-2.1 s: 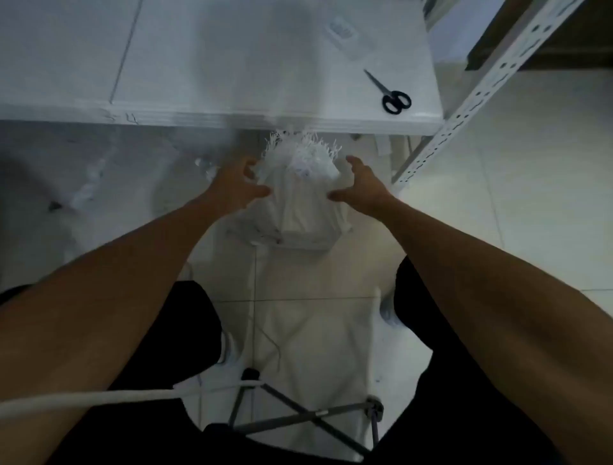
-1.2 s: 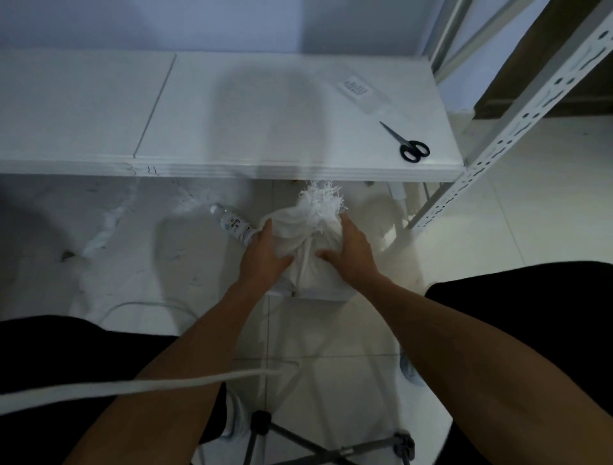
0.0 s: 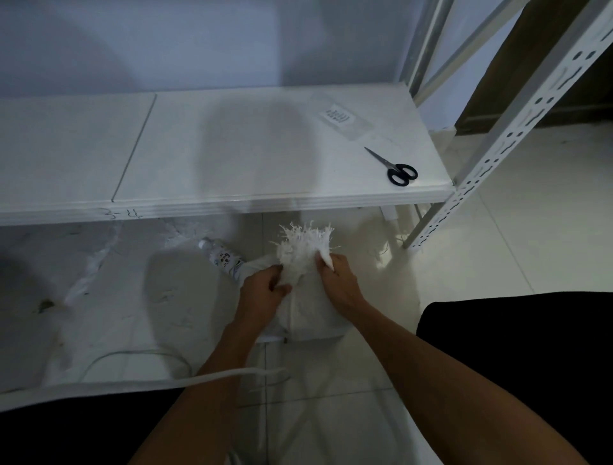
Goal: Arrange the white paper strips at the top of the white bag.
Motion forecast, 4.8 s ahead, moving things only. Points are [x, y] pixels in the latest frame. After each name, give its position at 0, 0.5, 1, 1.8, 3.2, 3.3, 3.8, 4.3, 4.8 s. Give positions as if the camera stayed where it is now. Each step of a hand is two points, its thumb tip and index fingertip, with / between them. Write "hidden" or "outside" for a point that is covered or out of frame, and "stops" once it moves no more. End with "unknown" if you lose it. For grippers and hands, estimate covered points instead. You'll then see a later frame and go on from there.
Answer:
white woven bag with frayed top: [305, 292] [303, 292] [310, 307] [318, 320] [316, 323] [318, 323] [313, 330] [313, 328] [319, 327]
left hand: [289, 286]/[286, 278] [278, 269]/[265, 290] [298, 256]/[290, 249] [304, 295]/[304, 290] [304, 295]/[294, 285] [305, 292]/[296, 285] [296, 300]/[291, 304] [308, 321]/[299, 285] [336, 308]/[321, 277]
right hand: [316, 252]/[311, 261] [326, 242]/[326, 270] [289, 292]/[307, 268] [308, 296]/[308, 289] [309, 312]/[298, 275] [307, 308]/[304, 262] [285, 330]/[297, 306] [305, 302]/[305, 289] [308, 292]/[304, 285]

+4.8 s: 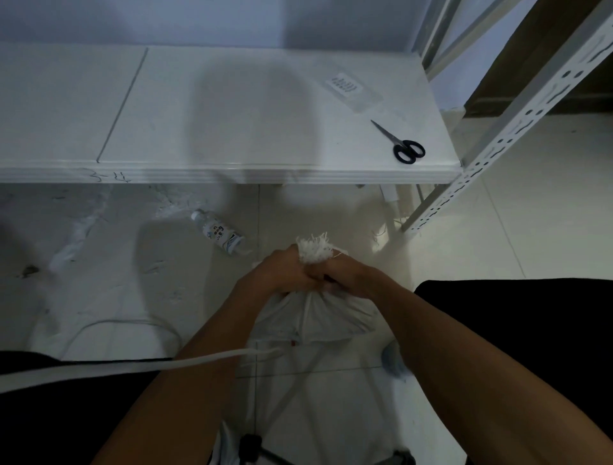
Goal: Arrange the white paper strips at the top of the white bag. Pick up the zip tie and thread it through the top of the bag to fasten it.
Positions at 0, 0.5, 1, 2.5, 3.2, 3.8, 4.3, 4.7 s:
white woven bag with frayed top: [312, 305] [314, 307] [310, 301] [307, 289] stops
white zip tie: hidden hidden hidden hidden hidden hidden [353, 174] [326, 231]
left hand: [333, 287]/[318, 254] [301, 280]/[306, 278] [306, 272]/[304, 253] [370, 151]/[366, 130] [385, 122]/[386, 110] [369, 110]/[368, 97] [341, 180]/[345, 179] [316, 235]/[317, 234]
right hand: [305, 269]/[300, 262] [306, 280]/[304, 268] [302, 263]/[301, 255] [395, 136]/[398, 133] [408, 120]/[410, 120] [434, 132]/[427, 135] [376, 185]/[360, 182] [342, 239]/[336, 239]

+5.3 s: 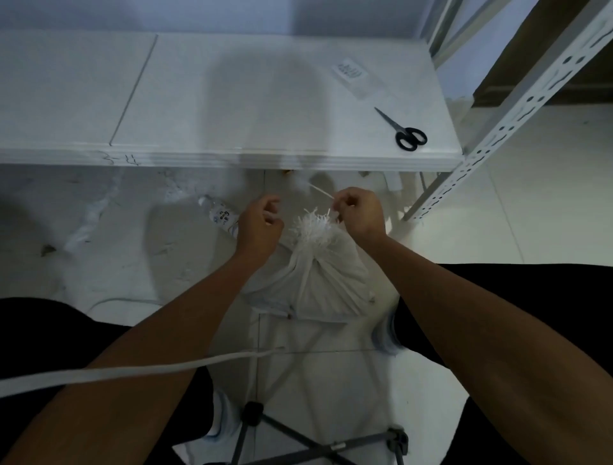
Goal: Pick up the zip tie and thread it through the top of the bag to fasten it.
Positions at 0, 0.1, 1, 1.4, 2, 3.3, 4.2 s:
white zip tie: [324, 192] [320, 204] [331, 207] [311, 184] [311, 196] [287, 174] [307, 186]
left hand: [276, 219]/[282, 204] [279, 233]/[286, 221] [289, 205]/[293, 199] [309, 191]/[307, 186] [278, 204]/[282, 198] [295, 186]/[297, 183] [280, 184]/[277, 186]
right hand: [343, 206]/[335, 208] [348, 221]/[338, 220] [339, 209]/[336, 208] [319, 182]/[319, 184] [342, 194]/[345, 197] [303, 195]/[305, 206] [331, 188]/[329, 194]

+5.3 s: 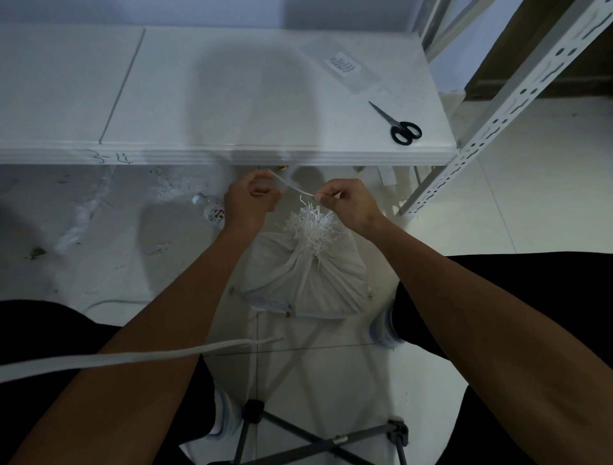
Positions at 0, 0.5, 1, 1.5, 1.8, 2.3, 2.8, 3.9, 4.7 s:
white zip tie: [296, 188] [324, 189] [307, 216] [297, 217] [300, 217] [303, 211] [306, 205] [300, 171] hidden
left hand: [283, 191]/[272, 180] [295, 226]/[284, 211] [315, 277]/[318, 245] [314, 267]/[315, 241] [313, 267]/[312, 243] [314, 267]/[313, 240] [319, 251]/[312, 228] [294, 174]/[292, 171] [307, 232]/[303, 229]
right hand: [317, 197]/[316, 199] [344, 202]/[337, 204] [335, 241]/[326, 237] [332, 238]/[323, 234] [333, 237]/[322, 232] [329, 234]/[330, 230] [325, 220]/[326, 218] [316, 169]/[309, 170] [330, 133]/[328, 139]

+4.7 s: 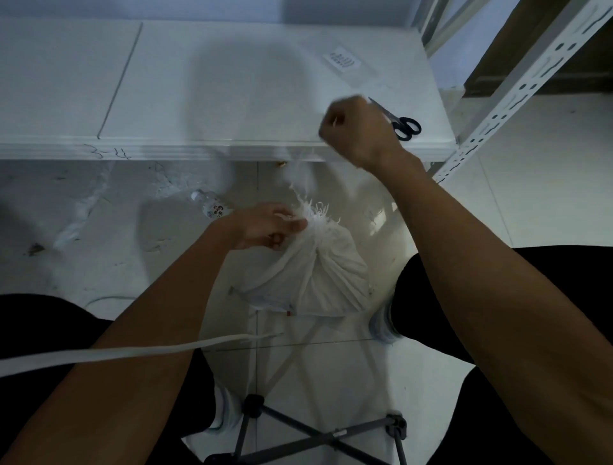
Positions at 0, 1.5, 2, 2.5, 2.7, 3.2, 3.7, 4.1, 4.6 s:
white woven bag with frayed top: [306, 267] [306, 267] [306, 267] [307, 271] [306, 274] [310, 272] [309, 274] [308, 278] [308, 283]
white zip tie: hidden [281, 220] [305, 205] hidden hidden hidden hidden hidden [289, 252]
left hand: [307, 227]/[302, 224] [282, 228]/[286, 226] [266, 209]/[265, 202] [292, 247]/[296, 232] [304, 251]/[301, 232] [293, 242]/[292, 237] [291, 234]/[292, 228] [284, 244]/[285, 239] [294, 262]/[294, 255]
right hand: [330, 128]/[328, 134] [384, 86]/[383, 82] [339, 213]/[336, 215] [339, 246]/[330, 243] [334, 251]/[325, 250] [329, 241]/[330, 243] [334, 244]/[330, 246] [332, 246]/[322, 239] [310, 270]/[334, 274]

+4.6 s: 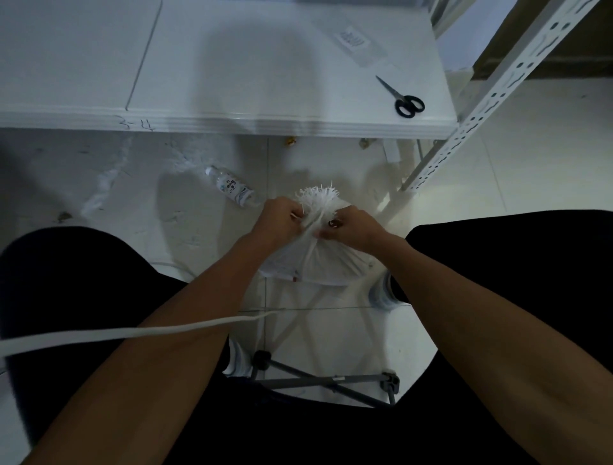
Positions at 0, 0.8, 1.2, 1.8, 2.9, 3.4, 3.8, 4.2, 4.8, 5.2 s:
white zip tie: [298, 218] [308, 218] [313, 219] [327, 229] [329, 226] [327, 227] [324, 224] [327, 222] hidden hidden
left hand: [302, 227]/[302, 221] [301, 233]/[301, 228] [327, 241]/[326, 237] [330, 233]/[331, 220] [328, 235]/[324, 224] [322, 233]/[322, 224] [324, 235]/[321, 227] [322, 233]/[324, 229] [319, 238]/[322, 230] [321, 242]/[324, 232]
right hand: [316, 234]/[337, 237] [308, 221]/[321, 224] [323, 226]/[330, 230] [333, 229]/[334, 228] [348, 226]/[345, 219] [336, 225]/[336, 231] [336, 230]/[334, 231] [340, 227]/[335, 226] [336, 232]/[329, 227] [339, 237]/[332, 231]

